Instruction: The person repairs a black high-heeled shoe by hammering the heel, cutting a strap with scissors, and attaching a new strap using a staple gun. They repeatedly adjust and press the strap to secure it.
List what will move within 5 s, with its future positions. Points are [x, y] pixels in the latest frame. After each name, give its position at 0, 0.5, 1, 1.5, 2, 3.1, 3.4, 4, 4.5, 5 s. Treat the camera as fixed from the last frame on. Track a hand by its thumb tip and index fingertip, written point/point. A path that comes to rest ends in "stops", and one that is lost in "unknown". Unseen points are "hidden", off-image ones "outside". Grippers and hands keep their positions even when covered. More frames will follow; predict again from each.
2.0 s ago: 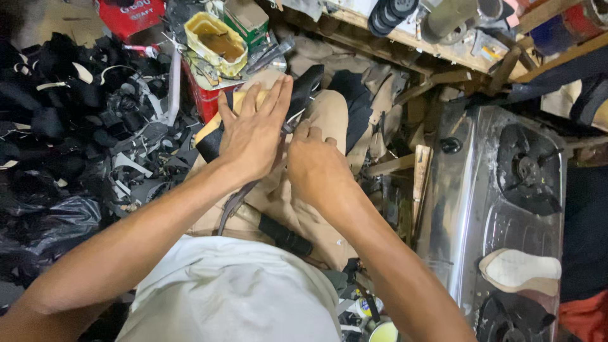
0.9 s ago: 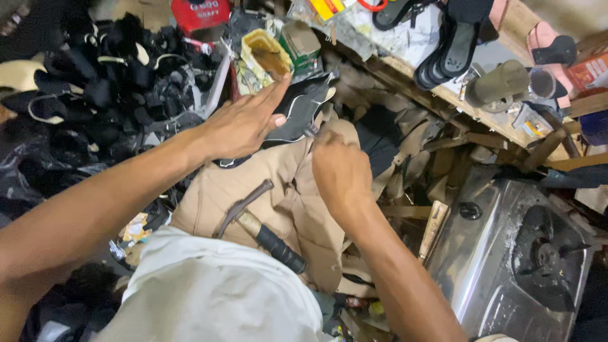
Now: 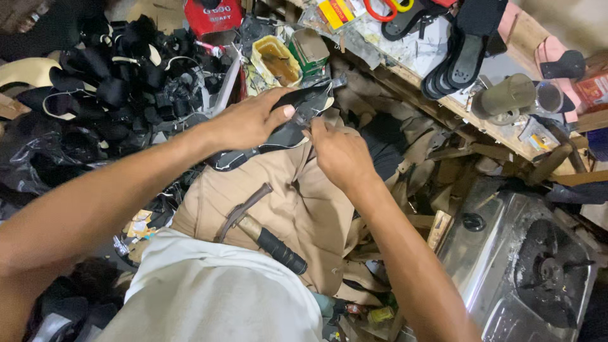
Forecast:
black shoe on a last: [283, 128] [284, 125] [299, 123] [283, 134] [284, 131] [268, 138] [288, 114] [302, 117] [321, 109] [323, 110]
metal pincers: [306, 121] [311, 113] [322, 125] [315, 124] [319, 116] [282, 133] [285, 153] [297, 137] [322, 122] [324, 128]
left hand: [292, 112]/[294, 89] [294, 104]/[296, 83] [299, 122]/[294, 100] [303, 108]/[308, 98] [305, 107]/[308, 99] [253, 164]/[259, 119] [269, 145]/[277, 104] [285, 125]/[296, 104] [302, 120]/[314, 93] [306, 117]/[320, 97]
right hand: [318, 139]/[324, 133] [307, 125]/[318, 121] [318, 140]/[327, 139] [311, 137]/[317, 136] [308, 131]/[312, 147] [271, 151]/[289, 122] [284, 163]/[289, 157] [293, 154]/[301, 149] [312, 145]/[320, 151] [311, 149]/[313, 157]

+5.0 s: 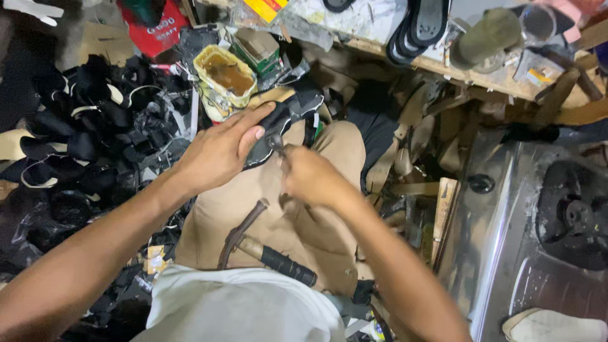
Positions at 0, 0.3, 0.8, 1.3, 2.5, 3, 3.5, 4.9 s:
black shoe on a last: [277, 120] [275, 117] [286, 118] [285, 121] [250, 105] [193, 105] [195, 103] [230, 110]
metal pincers: [277, 145] [276, 138] [292, 150] [298, 178] [299, 257] stops
hammer with black-wrapped handle: [267, 256] [267, 256] [267, 256] [267, 256] [267, 256] [262, 228] [257, 194] [235, 247]
left hand: [260, 134]/[270, 106] [261, 123]/[274, 102] [269, 132]/[276, 108] [278, 128]/[287, 98] outside/[277, 49] [86, 31]/[180, 46] [110, 57]/[167, 50] [215, 76]/[234, 46]
right hand: [280, 162]/[286, 167] [269, 147]/[274, 164] [280, 153]/[284, 169] [295, 194]/[309, 189] [275, 149]/[270, 130] [291, 234]/[287, 219] [285, 186]/[263, 194] [267, 242]/[272, 231]

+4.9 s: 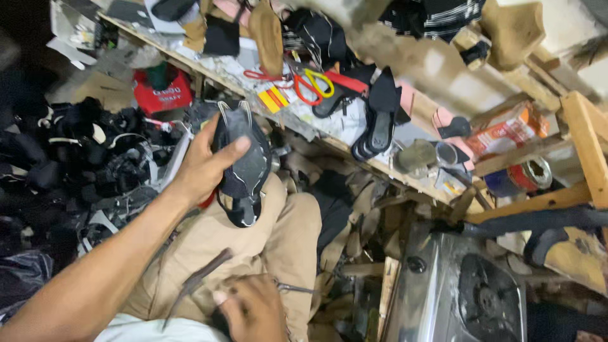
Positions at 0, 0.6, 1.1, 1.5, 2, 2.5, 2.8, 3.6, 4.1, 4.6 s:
black shoe on a last: [241, 163] [306, 231] [291, 241] [311, 245] [302, 241] [291, 239] [304, 243] [296, 244] [294, 255] [291, 260]
metal pincers: [290, 288] [339, 280] [340, 209] [349, 231] [342, 221] [333, 224] [342, 227] [347, 239] [345, 259] [338, 276]
hammer with black-wrapped handle: [204, 290] [210, 317] stops
left hand: [242, 138]/[255, 122] [321, 202]/[326, 185] [316, 218]/[319, 204] [322, 213]/[321, 213] [324, 215]/[331, 205] [317, 207]/[312, 215] [321, 213]/[323, 210] [324, 214]/[313, 221] [321, 225]/[319, 224] [313, 227]/[311, 227]
right hand: [234, 291]/[242, 280] [311, 289]/[321, 278] [333, 216]/[343, 199] [350, 248]/[354, 238] [348, 243]/[350, 226] [334, 244]/[337, 234] [332, 239]/[338, 239] [336, 254]/[343, 245] [331, 269]/[333, 266] [315, 264]/[323, 253]

